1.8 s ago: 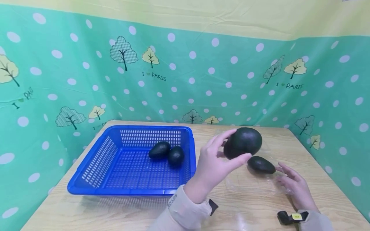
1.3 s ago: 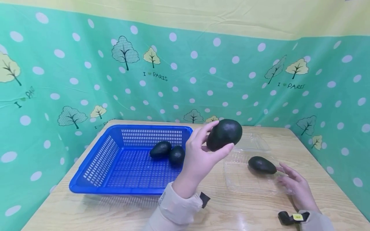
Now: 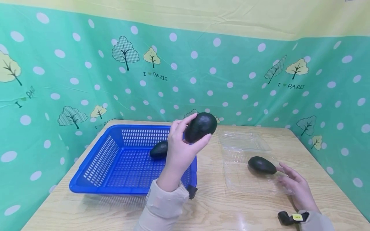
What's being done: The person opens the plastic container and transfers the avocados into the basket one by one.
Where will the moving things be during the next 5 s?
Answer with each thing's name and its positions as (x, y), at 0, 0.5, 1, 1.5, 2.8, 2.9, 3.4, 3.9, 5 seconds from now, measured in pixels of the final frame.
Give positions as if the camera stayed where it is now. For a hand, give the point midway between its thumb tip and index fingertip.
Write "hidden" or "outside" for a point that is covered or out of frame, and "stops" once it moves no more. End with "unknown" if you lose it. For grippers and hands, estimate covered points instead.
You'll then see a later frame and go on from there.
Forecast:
dark green avocado: (201, 128) (201, 129) (193, 132) (183, 133) (179, 138) (180, 139) (177, 146) (173, 156) (170, 162)
left hand: (202, 126) (202, 126) (193, 129) (183, 130) (179, 136) (179, 137) (177, 146) (172, 157) (169, 165)

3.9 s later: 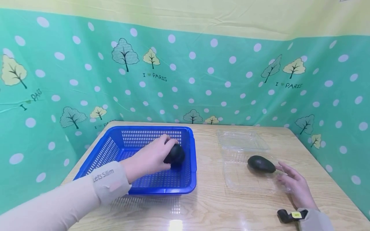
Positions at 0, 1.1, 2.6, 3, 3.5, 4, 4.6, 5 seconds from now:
dark green avocado: (172, 154) (169, 160) (166, 164) (165, 164) (166, 166) (161, 165) stops
left hand: (171, 156) (169, 164) (165, 168) (165, 168) (167, 169) (169, 166) (176, 159) (183, 155)

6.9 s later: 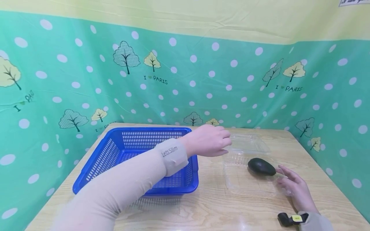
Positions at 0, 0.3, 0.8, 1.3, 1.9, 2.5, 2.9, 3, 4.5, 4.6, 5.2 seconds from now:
left hand: (225, 149) (230, 143) (246, 139) (258, 137) (263, 141) (266, 149) (269, 157) (270, 159) (265, 169) (266, 170) (265, 173)

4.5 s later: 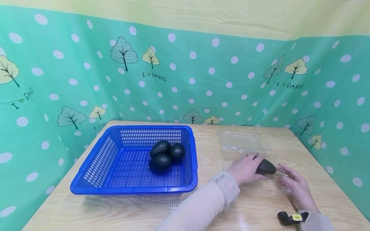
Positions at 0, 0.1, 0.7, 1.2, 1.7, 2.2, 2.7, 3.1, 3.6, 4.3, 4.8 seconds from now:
dark green avocado: (264, 167) (264, 167) (263, 169) (262, 170) (261, 171) (260, 168) (259, 166) (260, 163) (265, 158) (271, 145) (263, 136)
left hand: (266, 168) (266, 169) (265, 172) (265, 173) (261, 174) (259, 172) (258, 168) (258, 165) (263, 160) (270, 149) (262, 139)
right hand: (277, 169) (278, 170) (278, 170) (278, 170) (278, 170) (278, 170) (278, 169) (279, 168) (282, 166) stops

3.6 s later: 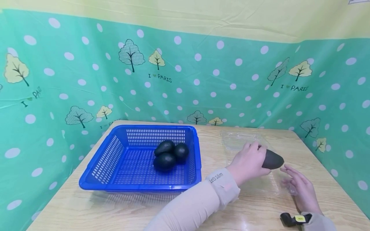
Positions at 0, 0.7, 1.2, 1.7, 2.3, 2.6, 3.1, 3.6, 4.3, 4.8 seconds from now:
dark green avocado: (269, 159) (275, 145) (266, 136) (249, 130) (230, 129) (223, 131) (208, 133) (196, 137) (186, 144) (185, 152)
left hand: (266, 160) (274, 149) (266, 139) (249, 132) (229, 131) (223, 132) (208, 134) (195, 139) (183, 147) (183, 160)

